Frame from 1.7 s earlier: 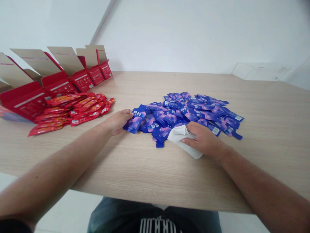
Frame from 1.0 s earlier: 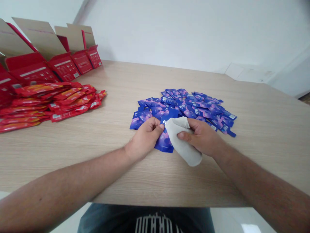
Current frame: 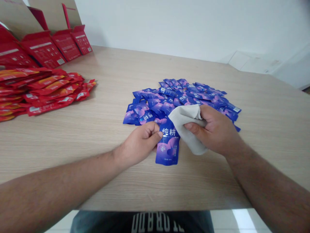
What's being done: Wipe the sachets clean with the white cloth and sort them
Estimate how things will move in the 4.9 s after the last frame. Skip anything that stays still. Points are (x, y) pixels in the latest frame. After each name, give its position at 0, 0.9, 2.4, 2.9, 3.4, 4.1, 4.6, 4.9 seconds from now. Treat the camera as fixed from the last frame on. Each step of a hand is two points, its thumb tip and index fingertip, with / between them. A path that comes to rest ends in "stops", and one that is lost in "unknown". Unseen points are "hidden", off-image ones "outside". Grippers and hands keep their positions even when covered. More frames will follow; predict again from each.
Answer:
white cloth: (186, 126) (176, 128) (171, 132) (157, 155) (170, 132) (166, 139) (158, 153) (158, 159)
blue and purple sachet: (168, 142) (167, 149) (161, 145) (166, 130) (160, 147) (158, 152) (165, 132) (165, 132)
left hand: (164, 132)/(158, 139) (168, 138)/(161, 142) (162, 127)/(155, 132) stops
right hand: (185, 123)/(191, 121) (176, 134)/(182, 132) (174, 139)/(177, 136) (170, 151)/(172, 148) (174, 140)/(176, 137) (172, 144)/(175, 142) (171, 150)/(173, 149) (172, 153)/(173, 152)

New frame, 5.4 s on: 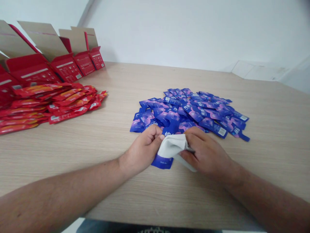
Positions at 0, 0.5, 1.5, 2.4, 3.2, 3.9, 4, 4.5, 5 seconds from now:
white cloth: (173, 147) (160, 174) (191, 151) (187, 150) (180, 137) (172, 150) (164, 172) (177, 141) (164, 171)
blue and purple sachet: (165, 149) (167, 142) (159, 153) (172, 153) (173, 156) (171, 146) (170, 141) (169, 152) (172, 142)
left hand: (165, 134)/(161, 141) (164, 135)/(161, 140) (170, 143)/(168, 150) (171, 142)/(164, 148) (173, 147)/(166, 149) (170, 139)/(162, 142) (168, 137)/(161, 142) (167, 137)/(159, 143) (167, 140)/(161, 146)
right hand: (178, 153)/(180, 151) (173, 167)/(174, 165) (189, 149)/(179, 140) (182, 143)/(180, 135) (181, 145)/(186, 143) (179, 154)/(182, 152) (178, 163)/(179, 161) (180, 149)/(183, 145) (176, 163)/(179, 161)

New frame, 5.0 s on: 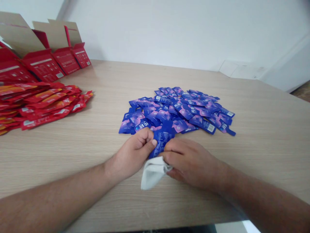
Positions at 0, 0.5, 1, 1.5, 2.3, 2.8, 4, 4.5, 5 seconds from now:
white cloth: (154, 172) (163, 146) (163, 146) (173, 136) (154, 168) (158, 159) (171, 138) (156, 171) (159, 160)
blue and purple sachet: (162, 142) (160, 159) (159, 161) (164, 162) (160, 141) (161, 136) (162, 160) (162, 141) (164, 140)
left hand: (157, 140)/(151, 146) (158, 140)/(151, 146) (160, 142)/(152, 148) (163, 152)/(160, 156) (157, 137)/(150, 143) (156, 136)/(149, 142) (161, 145)/(155, 149) (158, 140)/(152, 145) (161, 143)/(154, 149)
right hand: (167, 163)/(169, 160) (170, 152)/(172, 148) (170, 150)/(174, 147) (172, 143)/(177, 137) (167, 165)/(168, 162) (168, 163)/(168, 159) (172, 145)/(176, 139) (167, 165)/(170, 161) (168, 159)/(170, 154)

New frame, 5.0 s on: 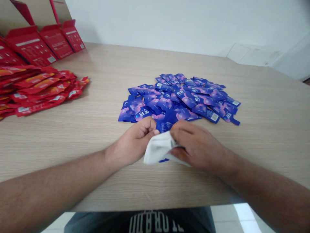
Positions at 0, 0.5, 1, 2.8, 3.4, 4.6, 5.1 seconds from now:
white cloth: (159, 148) (177, 122) (167, 137) (166, 139) (164, 140) (177, 134) (175, 124)
blue and purple sachet: (165, 126) (159, 135) (120, 70) (101, 66) stops
blue and purple sachet: hidden hidden (140, 92) (140, 92) (144, 90) (162, 123) (163, 138)
left hand: (161, 131)/(154, 136) (158, 124)/(149, 129) (112, 71)/(112, 72) (107, 83)/(99, 83) (138, 94)/(136, 84) (161, 123)/(153, 126) (160, 133)/(154, 137)
right hand: (169, 146)/(171, 142) (178, 129)/(180, 126) (176, 137)/(174, 136) (174, 141)/(174, 141) (172, 140)/(172, 138) (172, 128)/(171, 121) (176, 131)/(179, 129)

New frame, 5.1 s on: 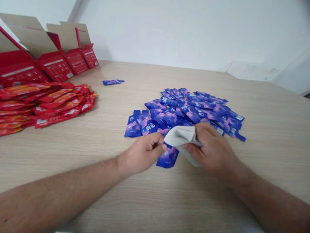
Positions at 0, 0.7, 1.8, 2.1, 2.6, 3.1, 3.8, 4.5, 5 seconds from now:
white cloth: (181, 139) (177, 143) (169, 157) (168, 161) (178, 140) (169, 159) (178, 144) (179, 143) (165, 165)
blue and purple sachet: (169, 152) (168, 158) (167, 166) (168, 156) (167, 160) (167, 166) (168, 164) (171, 158) (170, 136)
left hand: (167, 148)/(161, 152) (170, 152)/(162, 155) (170, 159)/(164, 162) (171, 159)/(164, 162) (170, 156)/(163, 159) (170, 160)/(164, 162) (169, 158)/(165, 161) (173, 153)/(165, 153) (171, 145)/(160, 148)
right hand: (182, 146)/(185, 144) (180, 150)/(183, 149) (179, 152)/(183, 150) (178, 155)/(182, 153) (181, 149)/(184, 146) (179, 153)/(183, 151) (181, 147)/(185, 143) (180, 152)/(183, 148) (177, 161)/(179, 157)

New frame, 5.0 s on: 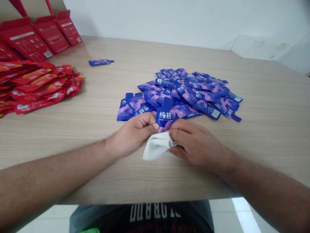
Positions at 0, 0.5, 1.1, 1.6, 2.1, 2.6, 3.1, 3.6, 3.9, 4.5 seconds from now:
white cloth: (158, 146) (166, 132) (165, 132) (170, 127) (159, 143) (168, 128) (168, 128) (166, 133) (156, 157) (192, 123)
blue and purple sachet: (165, 119) (162, 120) (161, 117) (161, 118) (162, 116) (161, 120) (162, 139) (162, 145) (163, 123) (162, 127)
left hand: (163, 126)/(153, 130) (161, 124)/(152, 128) (160, 122)/(151, 126) (159, 123)/(150, 126) (159, 123)/(150, 127) (159, 124)/(151, 127) (164, 132)/(154, 136) (166, 139)/(163, 141) (161, 127)/(151, 131) (159, 125)/(157, 126)
right hand: (170, 141)/(172, 138) (170, 139)/(174, 135) (171, 138)/(175, 134) (171, 135)/(176, 131) (170, 139)/(174, 136) (170, 136)/(175, 133) (173, 133)/(177, 129) (174, 130)/(177, 124) (169, 146)/(171, 143) (190, 116)/(182, 112)

